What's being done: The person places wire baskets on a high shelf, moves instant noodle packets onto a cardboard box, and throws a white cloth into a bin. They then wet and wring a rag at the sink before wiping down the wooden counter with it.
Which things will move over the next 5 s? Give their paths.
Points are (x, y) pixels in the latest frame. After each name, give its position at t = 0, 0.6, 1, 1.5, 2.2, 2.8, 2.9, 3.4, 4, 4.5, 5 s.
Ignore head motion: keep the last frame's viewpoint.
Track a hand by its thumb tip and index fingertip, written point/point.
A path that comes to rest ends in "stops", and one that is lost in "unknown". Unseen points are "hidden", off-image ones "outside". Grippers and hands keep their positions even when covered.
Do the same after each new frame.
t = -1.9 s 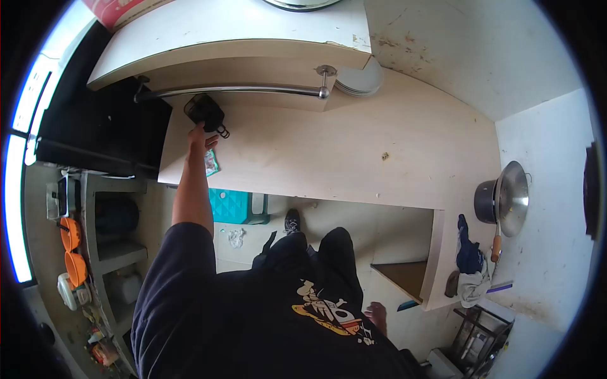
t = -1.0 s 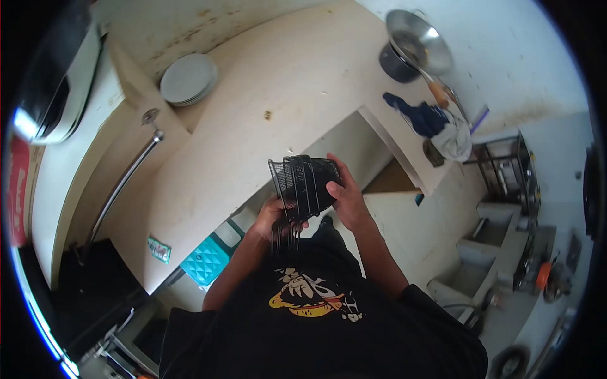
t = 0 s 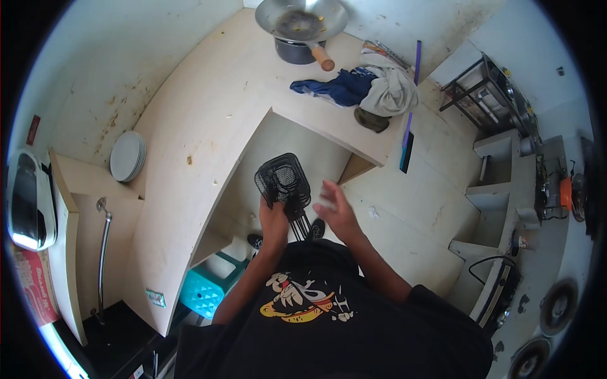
stack of black wire baskets: (283, 182) (352, 181) (384, 155) (385, 173) (438, 228) (447, 274) (446, 280) (458, 326) (502, 316) hidden hidden
left hand: (283, 199)/(279, 185) (341, 192)/(335, 181) (296, 202)/(293, 194) (350, 212)/(341, 192) (444, 246)/(445, 246) (454, 267)/(460, 267) (450, 268)/(452, 259) (474, 317)/(473, 312) (506, 307)/(497, 313) unknown
right hand: (316, 207)/(324, 185) (345, 207)/(341, 206) (385, 181)/(391, 175) (376, 199)/(386, 192) (450, 266)/(455, 263) (452, 285)/(457, 289) (453, 300)/(454, 289) (451, 339)/(459, 327) (489, 325)/(507, 329) unknown

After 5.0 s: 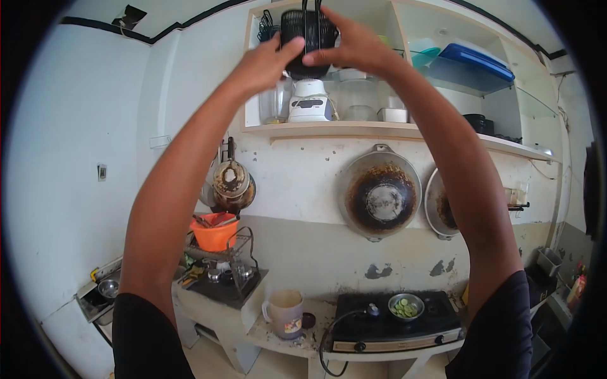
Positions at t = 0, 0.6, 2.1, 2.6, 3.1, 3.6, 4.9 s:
stack of black wire baskets: (307, 42) (292, 44) (282, 50) (287, 51) (288, 52) (289, 52) (295, 54)
left hand: (303, 41)/(286, 41) (281, 41)/(278, 34) (257, 47)/(263, 45) (278, 49)/(281, 48) (280, 48)/(279, 47) (275, 47)/(281, 45) (282, 45)/(284, 50)
right hand: (312, 59)/(319, 10) (289, 47)/(299, 16) (289, 45)/(293, 33) (291, 45)/(294, 35) (292, 46)/(294, 39) (292, 42)/(299, 41) (302, 45)/(306, 44)

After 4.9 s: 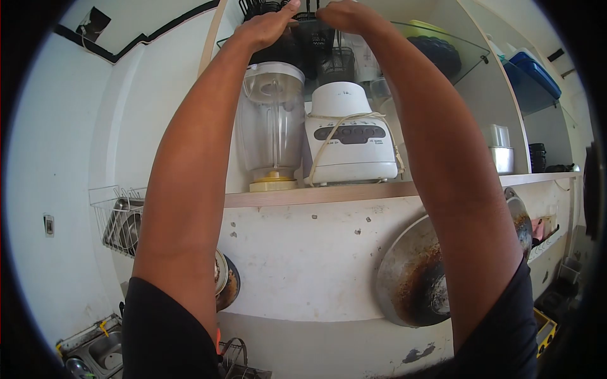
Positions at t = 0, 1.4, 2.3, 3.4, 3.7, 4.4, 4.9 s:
left hand: (297, 1)/(291, 25) (168, 9)/(186, 5) unknown
right hand: (326, 21)/(331, 22) outside unknown

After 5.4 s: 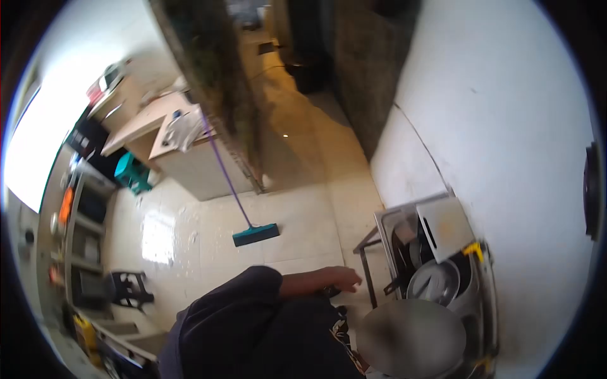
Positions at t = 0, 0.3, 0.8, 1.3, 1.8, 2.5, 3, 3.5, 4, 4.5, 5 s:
white cloth: (186, 128) (186, 128) (186, 128) (186, 128) (186, 128) (180, 126) (171, 125) stops
instant noodle packet: hidden hidden hidden hidden hidden hidden (180, 111) (192, 112) (147, 108) (137, 127) (136, 124)
instant noodle packet: hidden hidden hidden (215, 110) (215, 110) (215, 110) (215, 110) (215, 110) (215, 110) (203, 112) (201, 114)
left hand: (353, 290)/(356, 283) (293, 293)/(289, 289) (251, 310)/(253, 303) (155, 275)/(158, 275) (151, 264)/(155, 267) (140, 223)/(143, 224) (129, 152)/(133, 154) (154, 120)/(159, 119) (142, 114)/(151, 115) (133, 132)/(138, 133) (131, 128)/(138, 130)
right hand: (362, 348)/(361, 346) (381, 337)/(378, 336) (349, 328)/(347, 330) (260, 270)/(263, 274) (199, 201)/(207, 192) (177, 129)/(182, 125) (164, 121)/(171, 115) (190, 119)/(197, 116) (184, 110)/(188, 106) (194, 115)/(197, 113) (201, 111)/(202, 110)

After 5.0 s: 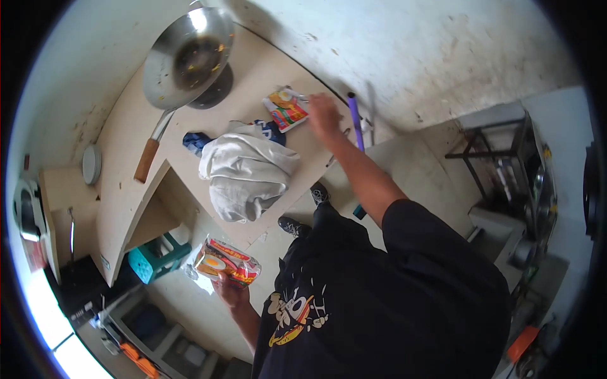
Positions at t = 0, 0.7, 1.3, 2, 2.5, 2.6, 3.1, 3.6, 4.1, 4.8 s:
instant noodle packet: (227, 262) (382, 241) (450, 263) (492, 220) (515, 197) (510, 198) (489, 262) (434, 329) (384, 357) (274, 288)
metal tongs: (305, 101) (426, 223) (468, 286) (511, 249) (540, 194) hidden hidden hidden hidden hidden
crumpled white tissue: (367, 124) (367, 124) (367, 124) (367, 124) (367, 124) (367, 124) (367, 124) (367, 124) (367, 124) (376, 133)
left hand: (218, 276)/(213, 255) (373, 244)/(369, 220) (449, 256)/(446, 249) (490, 214)/(487, 211) (514, 196)/(509, 190) (508, 199)/(503, 193) (488, 265)/(481, 261) (434, 333)/(426, 329) (383, 362)/(378, 355) (269, 296)/(250, 288)
right hand: (313, 108)/(312, 103) (423, 231)/(421, 213) (461, 298)/(461, 291) (505, 258)/(504, 255) (539, 200)/(539, 199) (532, 193)/(531, 192) (540, 191)/(542, 187) (485, 217)/(485, 215) (423, 231)/(419, 229) (374, 143)/(374, 142)

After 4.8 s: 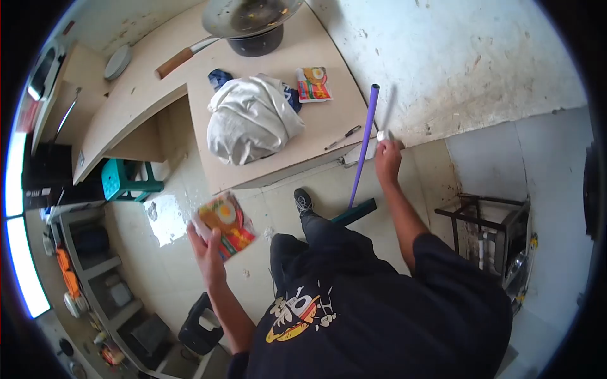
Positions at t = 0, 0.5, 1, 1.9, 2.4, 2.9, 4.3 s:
instant noodle packet: (225, 226) (252, 114) stops
crumpled white tissue: (384, 136) (359, 130) (326, 123) (337, 119) (346, 117) (342, 128) (297, 143)
pen with black cap: (343, 137) (340, 136) (323, 124) (312, 123) (310, 140) (309, 147) (292, 150)
left hand: (215, 229)/(201, 216) (246, 114)/(230, 104) (277, 135)/(275, 123) (286, 146)/(280, 145) (281, 156)/(276, 153) (282, 162)/(278, 157) (260, 154)/(264, 141)
right hand: (379, 144)/(379, 142) (337, 141)/(338, 140) (324, 123)/(322, 123) (315, 144)/(304, 124) (356, 120)/(348, 107) (355, 125)/(340, 116) (289, 151)/(292, 147)

